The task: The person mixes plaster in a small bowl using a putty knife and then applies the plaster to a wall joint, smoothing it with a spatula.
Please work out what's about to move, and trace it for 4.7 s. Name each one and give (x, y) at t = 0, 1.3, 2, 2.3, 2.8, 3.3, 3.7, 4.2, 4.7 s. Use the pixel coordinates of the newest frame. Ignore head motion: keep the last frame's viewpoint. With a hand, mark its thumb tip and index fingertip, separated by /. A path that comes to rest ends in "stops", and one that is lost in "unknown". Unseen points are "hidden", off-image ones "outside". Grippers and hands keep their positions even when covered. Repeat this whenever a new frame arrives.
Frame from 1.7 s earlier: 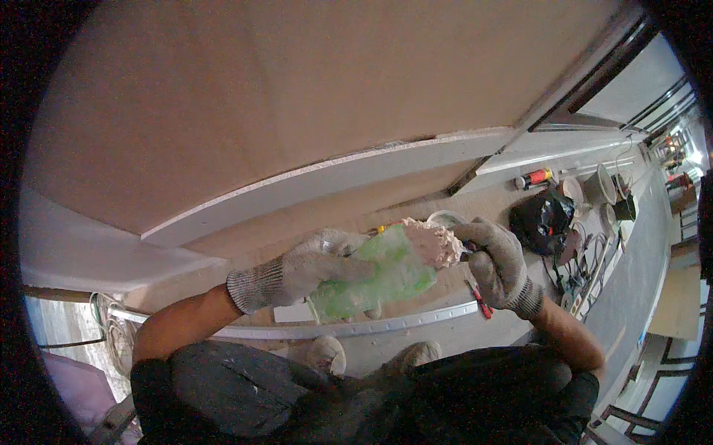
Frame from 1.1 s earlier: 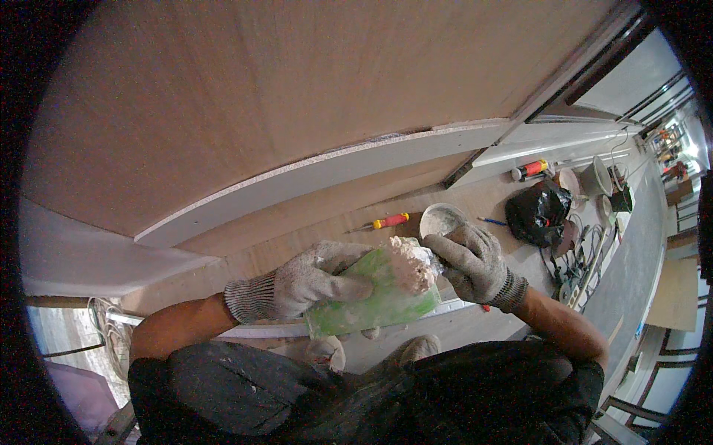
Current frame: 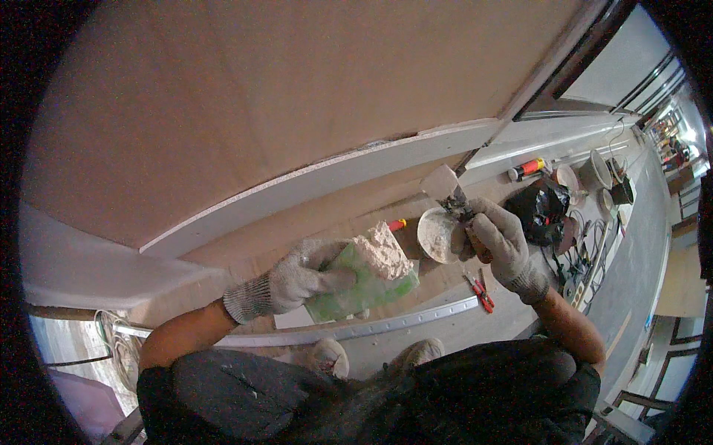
green plastic spatula: (361, 283) (364, 300) (371, 287) (366, 288) (358, 286) (357, 258) (359, 270) (364, 278) (365, 278)
metal putty knife: (460, 211) (432, 250) (426, 238) (423, 239) (447, 215) (439, 252) (428, 254) (409, 256) (415, 252)
left hand: (350, 282)/(371, 260) (354, 308)/(369, 290) (359, 286)/(381, 262) (353, 293)/(376, 260) (350, 284)/(368, 260) (355, 256)/(355, 250) (363, 262)/(360, 251) (371, 263)/(370, 261) (370, 277)/(371, 265)
right hand: (478, 219)/(454, 218) (436, 248)/(436, 254) (437, 243)/(405, 223) (433, 247)/(405, 224) (460, 234)/(436, 199) (468, 261)/(447, 231) (450, 259)/(436, 239) (433, 266)/(420, 245) (435, 255)/(415, 249)

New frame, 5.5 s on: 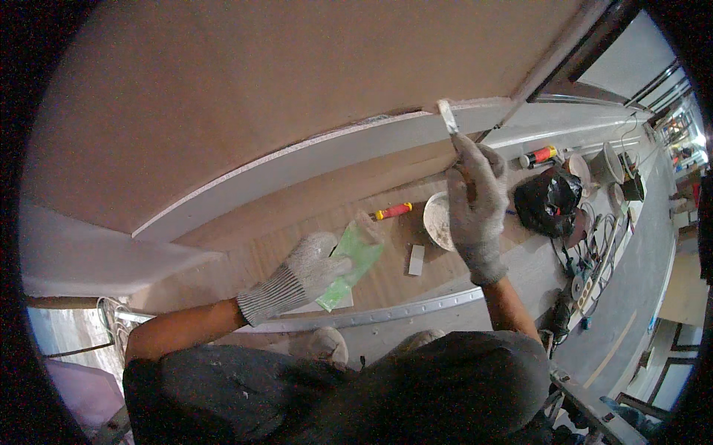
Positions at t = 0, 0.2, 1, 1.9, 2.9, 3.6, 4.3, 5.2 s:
green plastic spatula: (351, 263) (345, 264) (346, 265) (346, 266) (346, 242) (346, 256) (348, 257) (392, 274)
metal putty knife: (456, 137) (432, 135) (422, 136) (427, 141) (394, 230) (407, 139) (401, 162) (424, 113)
left hand: (344, 264)/(332, 259) (344, 264)/(340, 258) (343, 268)/(339, 261) (343, 271)/(340, 266) (344, 243)/(348, 234) (341, 261)/(323, 255) (347, 256)/(345, 251) (390, 281)/(389, 272)
right hand: (459, 178)/(459, 137) (437, 175)/(434, 134) (427, 176)/(421, 134) (437, 186)/(432, 139) (421, 238)/(399, 220) (422, 185)/(411, 141) (411, 204)/(399, 161) (476, 118)/(439, 104)

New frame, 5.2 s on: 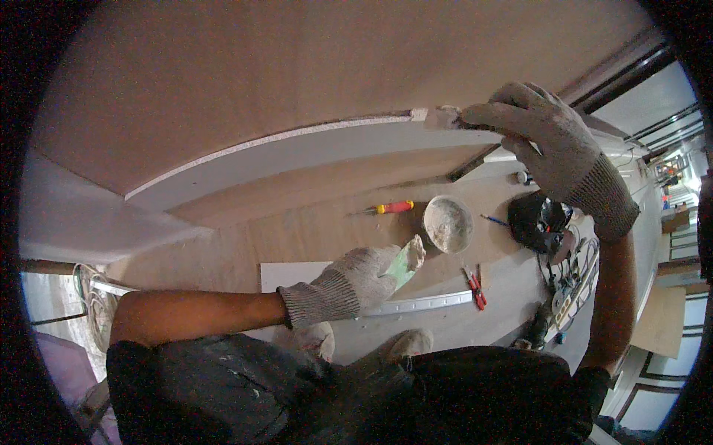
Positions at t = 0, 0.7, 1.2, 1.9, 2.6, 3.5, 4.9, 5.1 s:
green plastic spatula: (400, 269) (384, 268) (393, 264) (376, 256) (339, 249) (330, 258) (322, 253) (321, 253)
metal putty knife: (466, 119) (449, 115) (480, 116) (485, 134) (406, 142) (414, 159) (431, 126) (429, 120)
left hand: (399, 275)/(395, 266) (384, 274)/(381, 260) (394, 269)/(390, 259) (369, 261)/(362, 253) (338, 250)/(344, 232) (323, 261)/(332, 242) (319, 254)/(326, 238) (317, 254)/(323, 239)
right hand: (512, 134)/(481, 114) (500, 121)/(457, 107) (516, 121)/(484, 108) (510, 155)/(486, 124) (397, 173)/(406, 136) (401, 191)/(413, 155) (473, 135)/(431, 119) (476, 124)/(432, 114)

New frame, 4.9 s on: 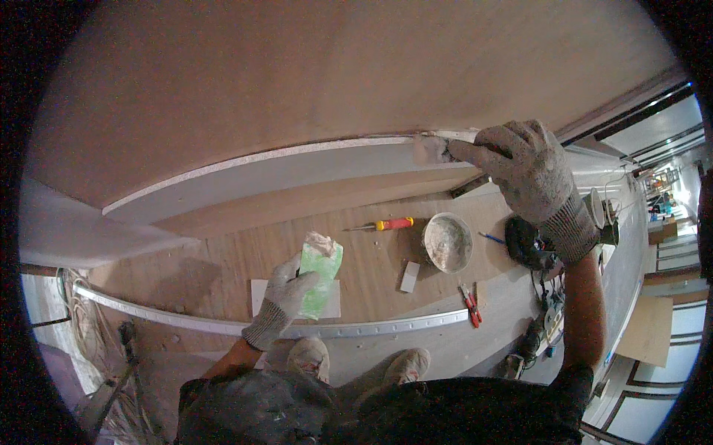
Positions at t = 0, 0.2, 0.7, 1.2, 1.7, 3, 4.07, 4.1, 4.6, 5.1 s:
green plastic spatula: (319, 275) (317, 274) (317, 274) (320, 275) (308, 261) (308, 261) (332, 271) (332, 271) (337, 270) (328, 270)
metal putty knife: (455, 151) (452, 144) (500, 146) (463, 165) (374, 270) (442, 180) (438, 164) (438, 164) (427, 166) (419, 165)
left hand: (315, 276)/(322, 258) (313, 275)/(319, 259) (314, 274)/(320, 257) (313, 277)/(318, 256) (305, 270)/(305, 245) (308, 268)/(305, 248) (327, 278)/(326, 252) (327, 277)/(327, 251) (334, 277)/(334, 253) (323, 278)/(327, 252)
right hand: (498, 165)/(456, 144) (501, 153)/(457, 138) (534, 162)/(500, 141) (478, 187)/(459, 163) (392, 273)/(374, 257) (451, 224)/(447, 187) (452, 206)/(444, 165) (449, 207)/(443, 165) (424, 217)/(430, 170) (422, 208)/(426, 169)

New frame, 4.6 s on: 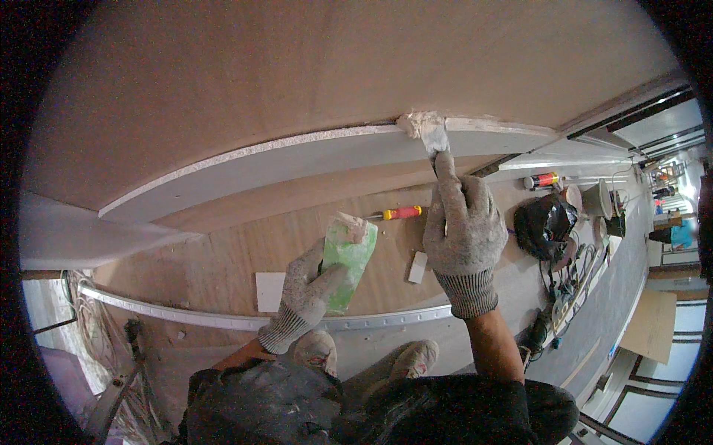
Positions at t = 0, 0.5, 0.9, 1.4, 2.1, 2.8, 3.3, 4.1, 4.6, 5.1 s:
green plastic spatula: (346, 261) (337, 262) (345, 264) (333, 260) (334, 261) (337, 259) (339, 261) (321, 257) stops
metal putty knife: (440, 152) (432, 151) (414, 156) (438, 157) (435, 127) (489, 126) (534, 127) (406, 153) (379, 150) (388, 205)
left hand: (343, 269)/(343, 244) (332, 270)/(336, 242) (341, 268)/(344, 242) (327, 268)/(329, 243) (329, 267)/(330, 242) (332, 263)/(333, 238) (336, 266)/(337, 239) (317, 261)/(316, 236) (301, 264)/(303, 254) (310, 262)/(312, 239)
right hand: (437, 206)/(444, 156) (436, 196)/(439, 155) (404, 199)/(416, 160) (481, 181)/(454, 139) (497, 137)/(439, 115) (537, 134)/(495, 118) (570, 141)/(541, 121) (400, 198)/(409, 153) (362, 183)/(378, 142) (384, 229)/(391, 192)

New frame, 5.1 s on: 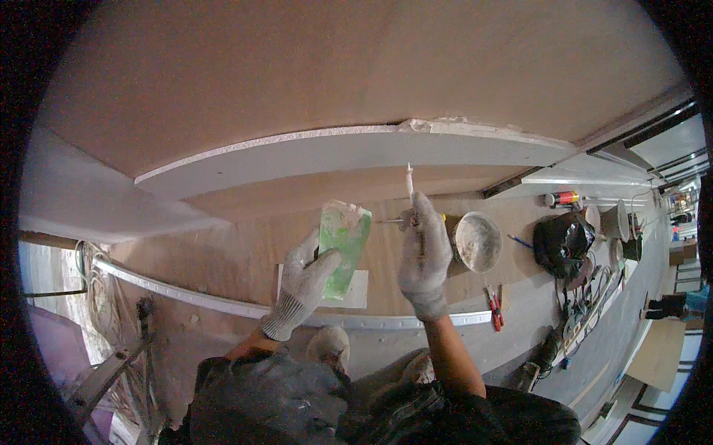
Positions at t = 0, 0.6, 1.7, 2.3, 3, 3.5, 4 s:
green plastic spatula: (342, 248) (337, 248) (336, 246) (334, 244) (338, 245) (343, 246) (360, 275)
metal putty knife: (414, 204) (385, 155) (440, 135) (477, 135) (538, 140) (559, 155) (404, 241)
left hand: (336, 253)/(338, 233) (329, 255)/(334, 236) (331, 251)/(335, 226) (331, 248)/(330, 221) (335, 250)/(334, 225) (339, 252)/(340, 231) (342, 278)/(362, 260)
right hand: (409, 226)/(418, 192) (389, 164)/(378, 173) (487, 149)/(441, 128) (518, 145)/(482, 128) (570, 150)/(547, 134) (568, 177)/(554, 156) (417, 252)/(399, 227)

